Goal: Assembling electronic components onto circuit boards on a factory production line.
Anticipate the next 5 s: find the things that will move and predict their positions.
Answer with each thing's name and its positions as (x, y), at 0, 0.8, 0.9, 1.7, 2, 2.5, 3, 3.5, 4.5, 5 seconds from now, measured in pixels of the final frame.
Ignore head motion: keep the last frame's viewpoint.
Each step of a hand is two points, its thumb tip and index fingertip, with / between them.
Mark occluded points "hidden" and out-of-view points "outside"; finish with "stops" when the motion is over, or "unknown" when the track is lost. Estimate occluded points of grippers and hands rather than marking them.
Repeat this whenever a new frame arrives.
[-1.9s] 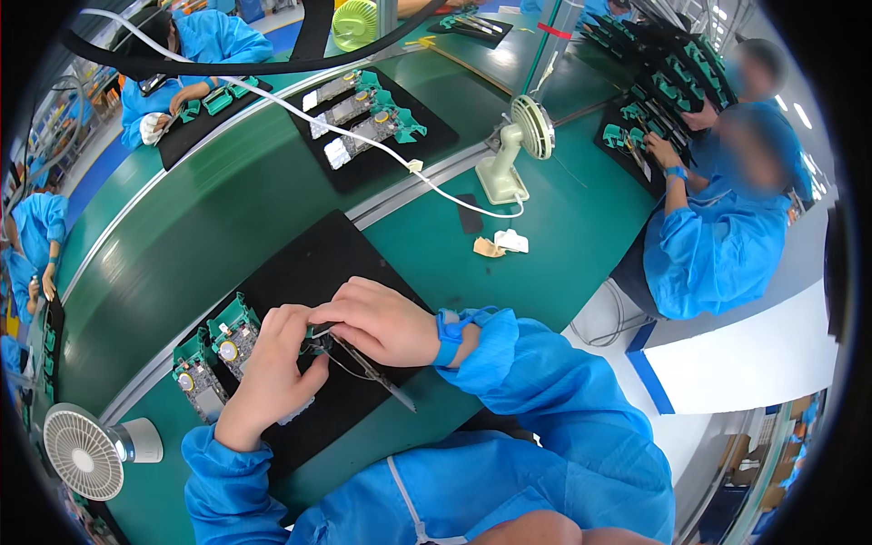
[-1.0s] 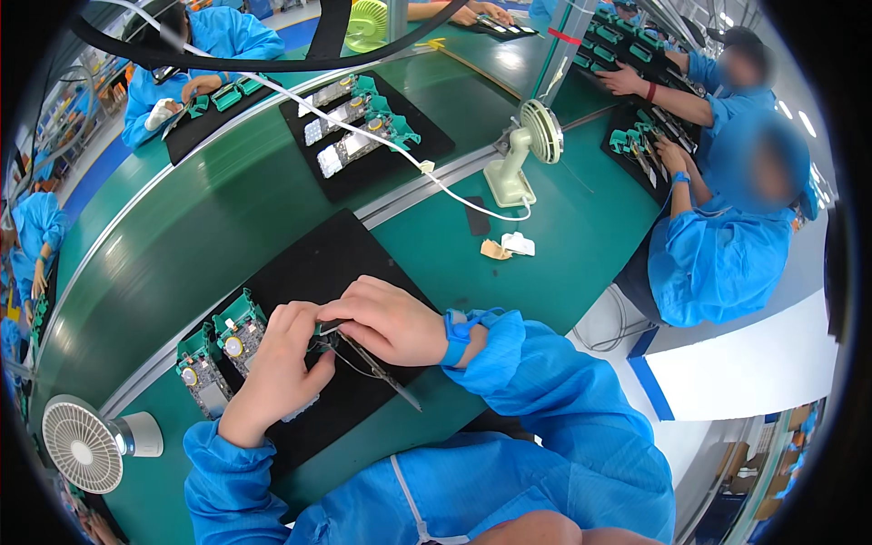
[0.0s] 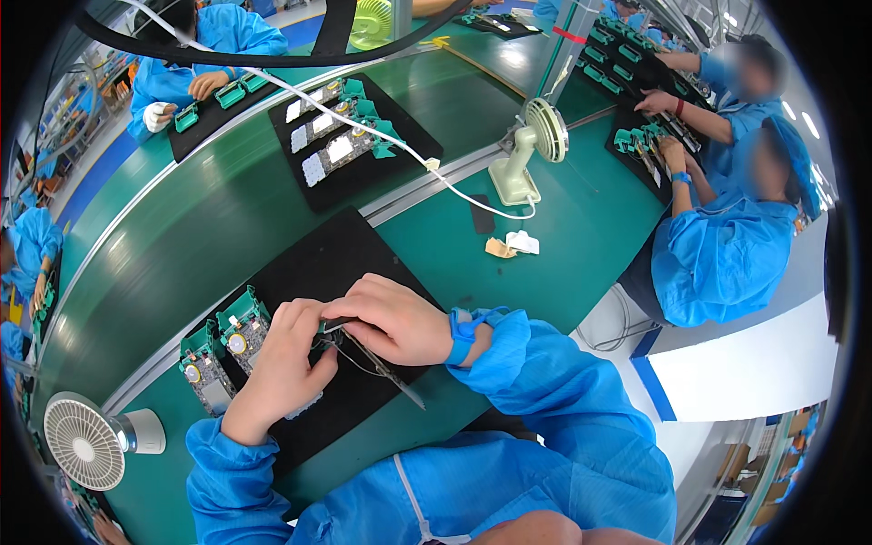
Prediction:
circuit board with green bracket: (367, 357) (358, 362) (356, 362) (350, 352) (361, 357) (361, 356) (353, 312) (360, 347) (354, 344) (353, 343)
small black tool with white edge: (337, 326) (376, 286) (378, 275) (348, 338) (351, 299) (344, 293) (349, 269) (401, 257) (358, 340) (362, 341)
left hand: (329, 353)/(330, 315) (315, 361)/(329, 317) (312, 361)/(326, 319) (317, 344)/(331, 315) (321, 348)/(333, 321) (330, 353)/(330, 316) (336, 334)/(309, 316) (329, 377)/(307, 361) (350, 388)/(324, 344) (350, 399)/(349, 391)
right hand: (350, 329)/(326, 315) (378, 305)/(334, 304) (379, 301)/(337, 297) (354, 368)/(347, 360) (361, 337)/(359, 330) (350, 324)/(357, 320) (350, 317)/(365, 302) (386, 278)/(411, 273) (370, 371)/(369, 363) (376, 374)/(374, 368)

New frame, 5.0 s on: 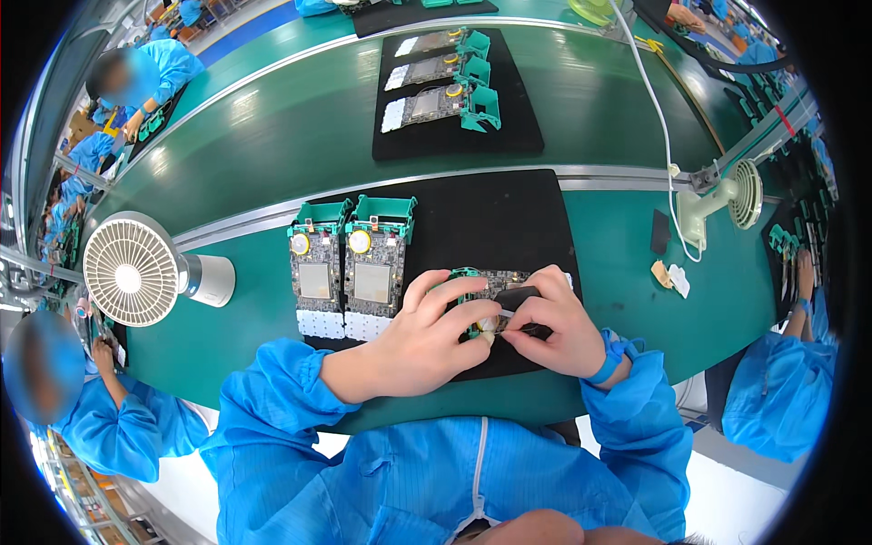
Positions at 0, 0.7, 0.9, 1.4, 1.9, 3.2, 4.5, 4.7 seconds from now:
small black tool with white edge: (515, 300) (510, 293) (509, 288) (506, 290) (503, 290) hidden (521, 322) (522, 322)
left hand: (470, 352)/(476, 345) (472, 349)/(471, 346) (473, 347)/(470, 345) (474, 347)/(471, 344) (474, 346)/(473, 345) (471, 346)/(472, 346) (482, 343)/(496, 331) (480, 342)/(496, 333)
right hand: (508, 340)/(514, 333) (505, 334)/(512, 326) (505, 331)/(511, 320) (502, 330)/(511, 323) (502, 329)/(510, 323) (502, 342)/(496, 331) (526, 335)/(523, 319) (524, 336)/(521, 319)

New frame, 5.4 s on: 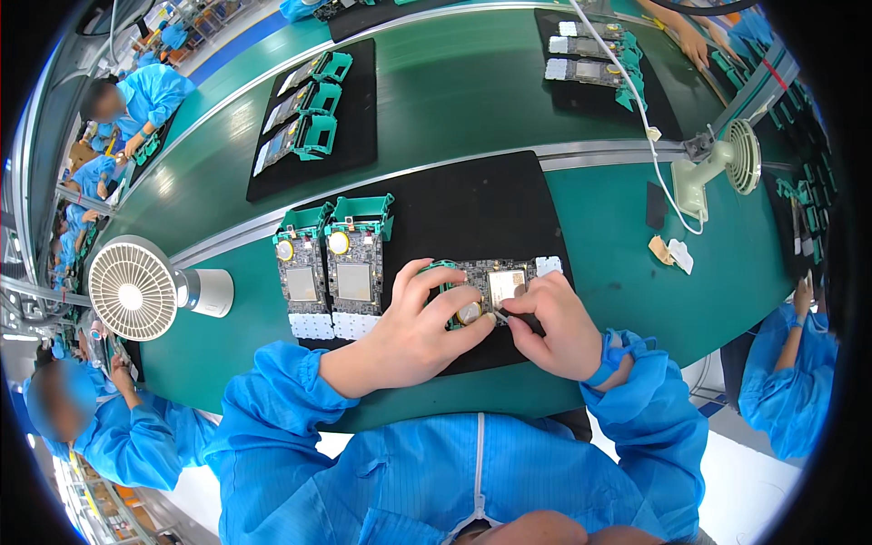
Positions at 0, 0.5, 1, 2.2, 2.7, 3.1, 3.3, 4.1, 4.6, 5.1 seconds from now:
circuit board with green bracket: (497, 287) (506, 268) (506, 268) (480, 270) (481, 270) (471, 288) (472, 284) (477, 285) (475, 283) (453, 263)
small black tool with white edge: (511, 316) (572, 249) (583, 245) (511, 305) (509, 303) (503, 293) (484, 312) (490, 331) (518, 292) (543, 253)
left hand: (464, 336)/(483, 325) (455, 302)/(523, 240) (490, 515)/(422, 419) (488, 307)/(498, 302) (488, 309)/(500, 305) (465, 305)/(476, 301) (469, 304)/(479, 300) (476, 309)/(472, 303) (473, 307)/(469, 300) (405, 368)/(396, 307)
right hand: (512, 326)/(506, 309) (567, 252)/(561, 232) (582, 246)/(575, 231) (496, 307)/(493, 289) (498, 302)/(498, 287) (502, 306)/(497, 280) (501, 325)/(490, 319) (502, 359)/(485, 345) (503, 341)/(494, 336) (547, 257)/(544, 238)

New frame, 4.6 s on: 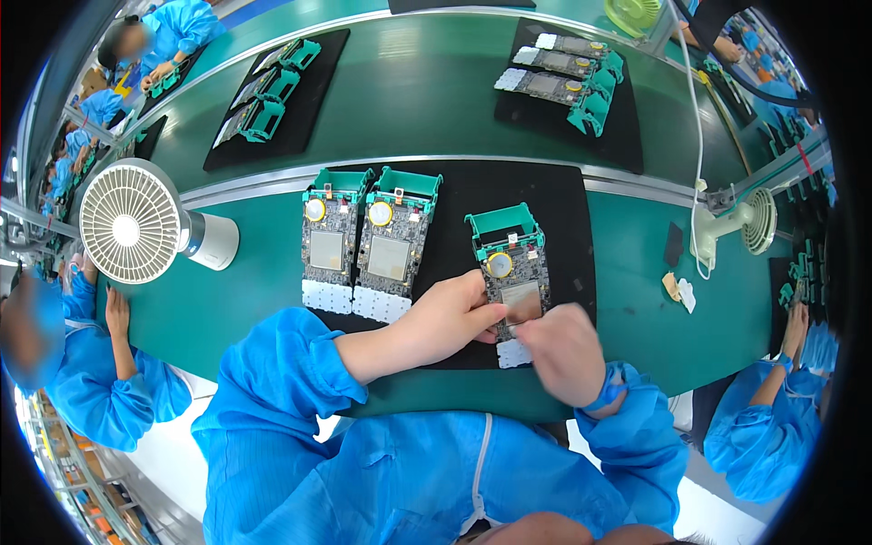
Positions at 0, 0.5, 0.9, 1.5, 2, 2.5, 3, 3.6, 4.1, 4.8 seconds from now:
circuit board with green bracket: (514, 283) (505, 259) stops
small black tool with white edge: (550, 299) (577, 267) (568, 223) (573, 227) (585, 232) (607, 233) (604, 207) (619, 209) stops
left hand: (504, 307)/(497, 300) (438, 358)/(444, 292) outside outside (515, 476)/(479, 473) (345, 276)/(326, 252) (320, 196)/(325, 198) (336, 211)/(351, 224) (329, 205)/(348, 212) (335, 206)/(349, 207)
right hand: (527, 344)/(522, 339) (579, 272)/(582, 254) (576, 222)/(569, 219) (582, 225)/(575, 221) (590, 225)/(582, 225) (613, 220)/(607, 219) (610, 220)/(602, 213) (613, 215)/(610, 197) (612, 208)/(605, 191) (612, 210)/(605, 191)

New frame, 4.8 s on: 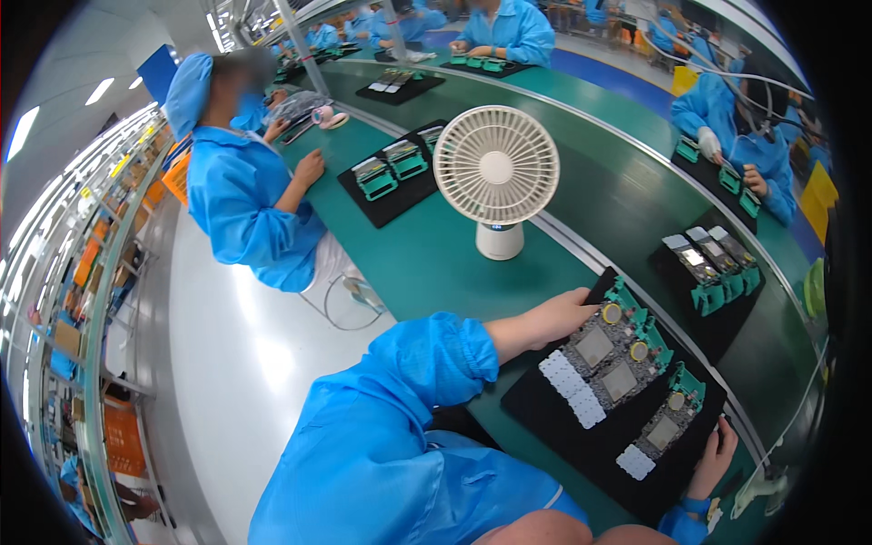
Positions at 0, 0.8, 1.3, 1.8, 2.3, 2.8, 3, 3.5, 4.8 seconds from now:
circuit board with green bracket: (665, 422) (668, 424) (676, 416) (677, 416) (711, 399) (698, 423) stops
small black tool with white edge: (721, 435) (720, 432) (709, 470) (611, 477) (604, 439) (599, 448) (600, 450) (601, 457) hidden
black tray with circuit boards: (625, 391) (630, 391) (629, 384) (663, 378) (696, 376) (686, 398) stops
black tray with circuit boards: (711, 278) (711, 278) (711, 278) (711, 278) (711, 278) (711, 278) (618, 252) (617, 262) (546, 394)
left hand: (605, 307)/(602, 310) (600, 310)/(607, 304) (582, 301)/(600, 287) (654, 307)/(661, 305) (710, 319)/(694, 297) (631, 260)/(626, 245) (572, 227)/(563, 221) (563, 232)/(552, 241) (461, 445)/(455, 463)
right hand: (716, 436)/(722, 420) (713, 436)/(726, 417) (691, 473)/(717, 459) (594, 482)/(618, 467) (591, 445)/(608, 428) (586, 455)/(603, 436) (585, 456)/(602, 441) (587, 463)/(605, 447) (539, 483)/(555, 460)

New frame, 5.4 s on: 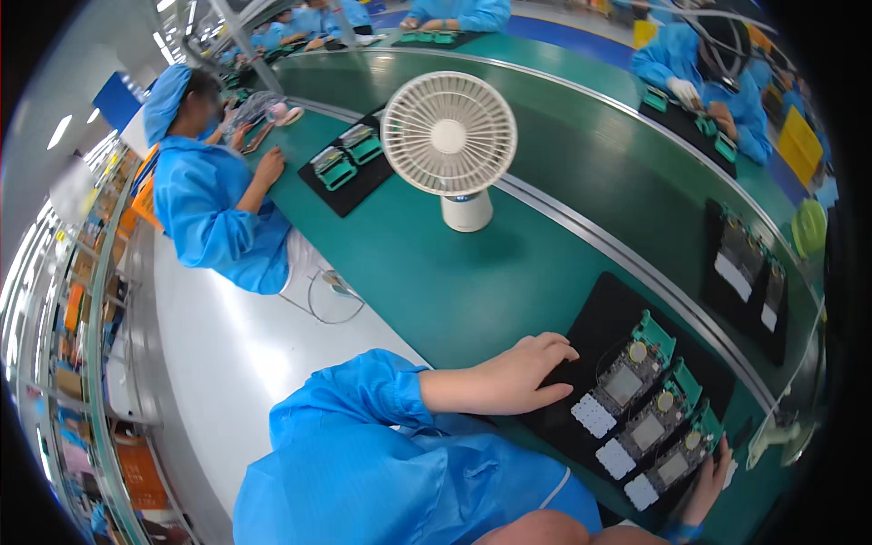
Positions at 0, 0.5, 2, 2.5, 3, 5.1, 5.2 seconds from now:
small black tool with white edge: hidden (695, 468) (726, 408) (666, 469) (680, 413) (674, 433) (674, 432)
left hand: (564, 392)/(570, 357) (555, 401)/(563, 383) (671, 382)/(663, 356) (615, 386)/(617, 374) (602, 392)/(610, 379) stops
right hand: (711, 458)/(723, 436) (654, 481)/(698, 463) (719, 413)/(727, 409) (653, 483)/(661, 471) (673, 424)/(689, 399) (670, 440)/(685, 420) (670, 441)/(685, 421)

